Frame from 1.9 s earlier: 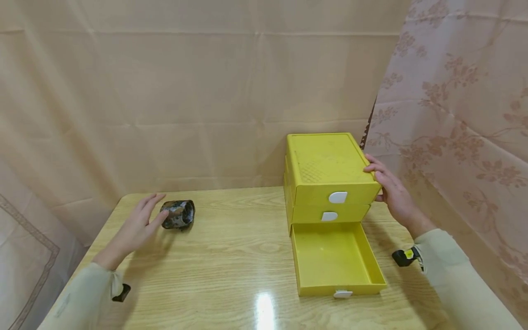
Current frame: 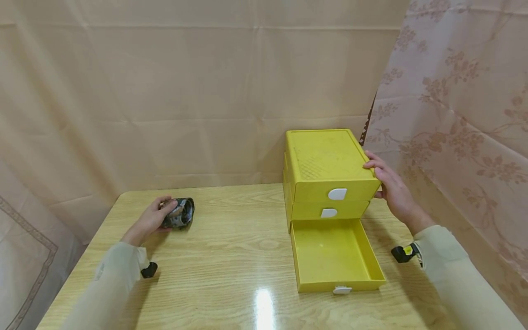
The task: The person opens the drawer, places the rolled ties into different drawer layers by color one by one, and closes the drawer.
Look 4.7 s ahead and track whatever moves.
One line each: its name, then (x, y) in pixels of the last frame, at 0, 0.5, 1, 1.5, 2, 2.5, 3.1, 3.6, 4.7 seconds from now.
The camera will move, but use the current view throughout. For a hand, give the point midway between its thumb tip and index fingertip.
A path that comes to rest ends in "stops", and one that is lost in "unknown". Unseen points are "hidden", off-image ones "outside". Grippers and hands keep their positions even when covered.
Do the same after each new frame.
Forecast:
rolled camouflage tie: (178, 213) (181, 214) (182, 215) (182, 214) (182, 214) (185, 216) (186, 216) (187, 215) (194, 209)
left hand: (175, 198) (178, 201) (178, 201) (182, 209) (182, 212) (185, 214) (181, 209) (181, 204) (193, 201)

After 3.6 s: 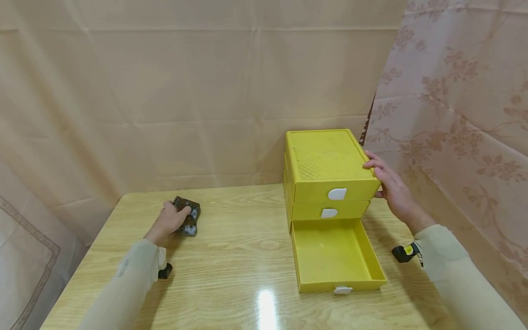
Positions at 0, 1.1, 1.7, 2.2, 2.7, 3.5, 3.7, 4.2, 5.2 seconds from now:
rolled camouflage tie: (187, 216) (194, 210) (203, 209) (213, 214) (220, 217) (237, 222) (241, 223) (251, 228) (295, 235)
left hand: (181, 205) (193, 202) (202, 202) (208, 203) (216, 204) (235, 210) (239, 211) (247, 213) (294, 224)

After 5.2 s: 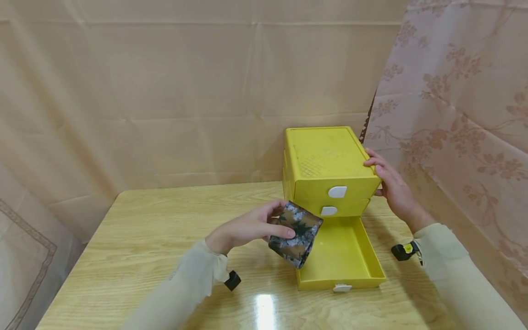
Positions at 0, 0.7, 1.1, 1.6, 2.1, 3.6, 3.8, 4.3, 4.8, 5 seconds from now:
rolled camouflage tie: (295, 234) (320, 241) (334, 247) (336, 247) (334, 246) (333, 247) (333, 247) (335, 242) (339, 244) (339, 244)
left hand: (294, 222) (315, 230) (329, 234) (333, 235) (331, 235) (329, 240) (328, 238) (327, 233) (329, 235) (329, 236)

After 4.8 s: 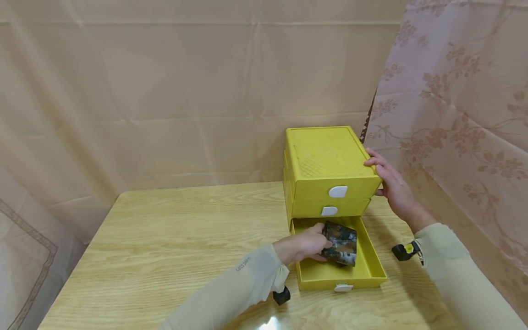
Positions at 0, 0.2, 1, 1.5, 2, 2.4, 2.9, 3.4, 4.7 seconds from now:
left hand: (329, 234) (329, 236) (331, 233) (344, 249) (355, 276) (362, 298) (366, 308) (366, 307) (358, 300)

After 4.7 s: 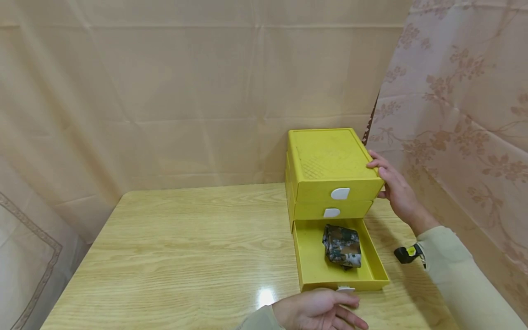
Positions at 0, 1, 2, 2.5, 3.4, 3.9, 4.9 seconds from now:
left hand: (360, 302) (356, 295) (354, 279) (349, 264) (346, 261) (346, 259) (341, 245)

